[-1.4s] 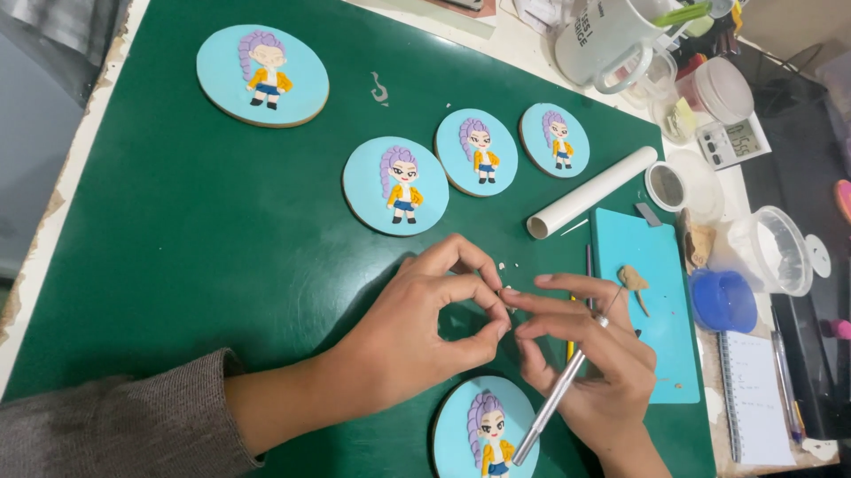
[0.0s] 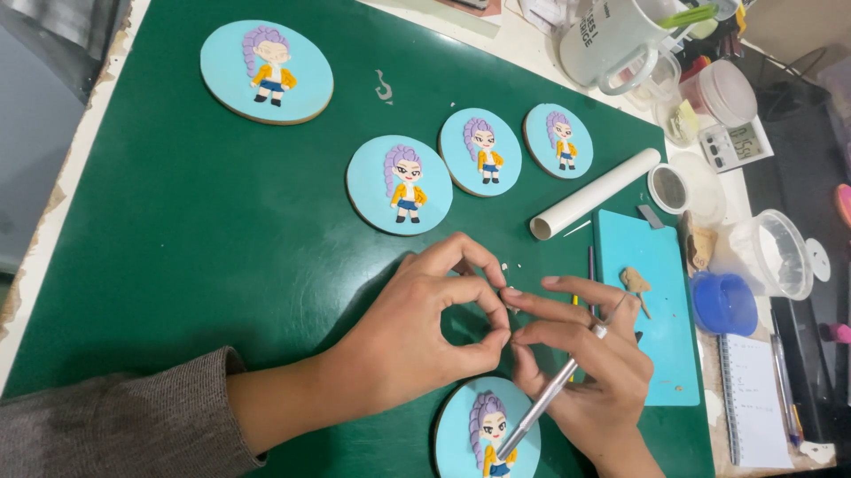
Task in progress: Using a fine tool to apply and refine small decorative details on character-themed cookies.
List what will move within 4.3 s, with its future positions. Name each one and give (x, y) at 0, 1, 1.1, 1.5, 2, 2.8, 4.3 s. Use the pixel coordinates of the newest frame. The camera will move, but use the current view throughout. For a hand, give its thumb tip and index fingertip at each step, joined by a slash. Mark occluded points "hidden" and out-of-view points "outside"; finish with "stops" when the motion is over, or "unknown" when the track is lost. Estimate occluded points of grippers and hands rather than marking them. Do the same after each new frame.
silver craft knife: (547, 397) (552, 393) (552, 393) (553, 389) (554, 397) outside outside
left hand: (500, 334)/(495, 338) (501, 330)/(497, 329) (502, 329)/(498, 330) (501, 328)/(497, 328) (499, 323)/(492, 324) (490, 314)/(483, 316) (492, 317)/(486, 319)
right hand: (517, 330)/(521, 340) (521, 327)/(526, 335) (527, 322)/(525, 331) (528, 317)/(532, 323) (529, 329)/(537, 333) (509, 442)/(505, 440) (567, 473)/(537, 470)

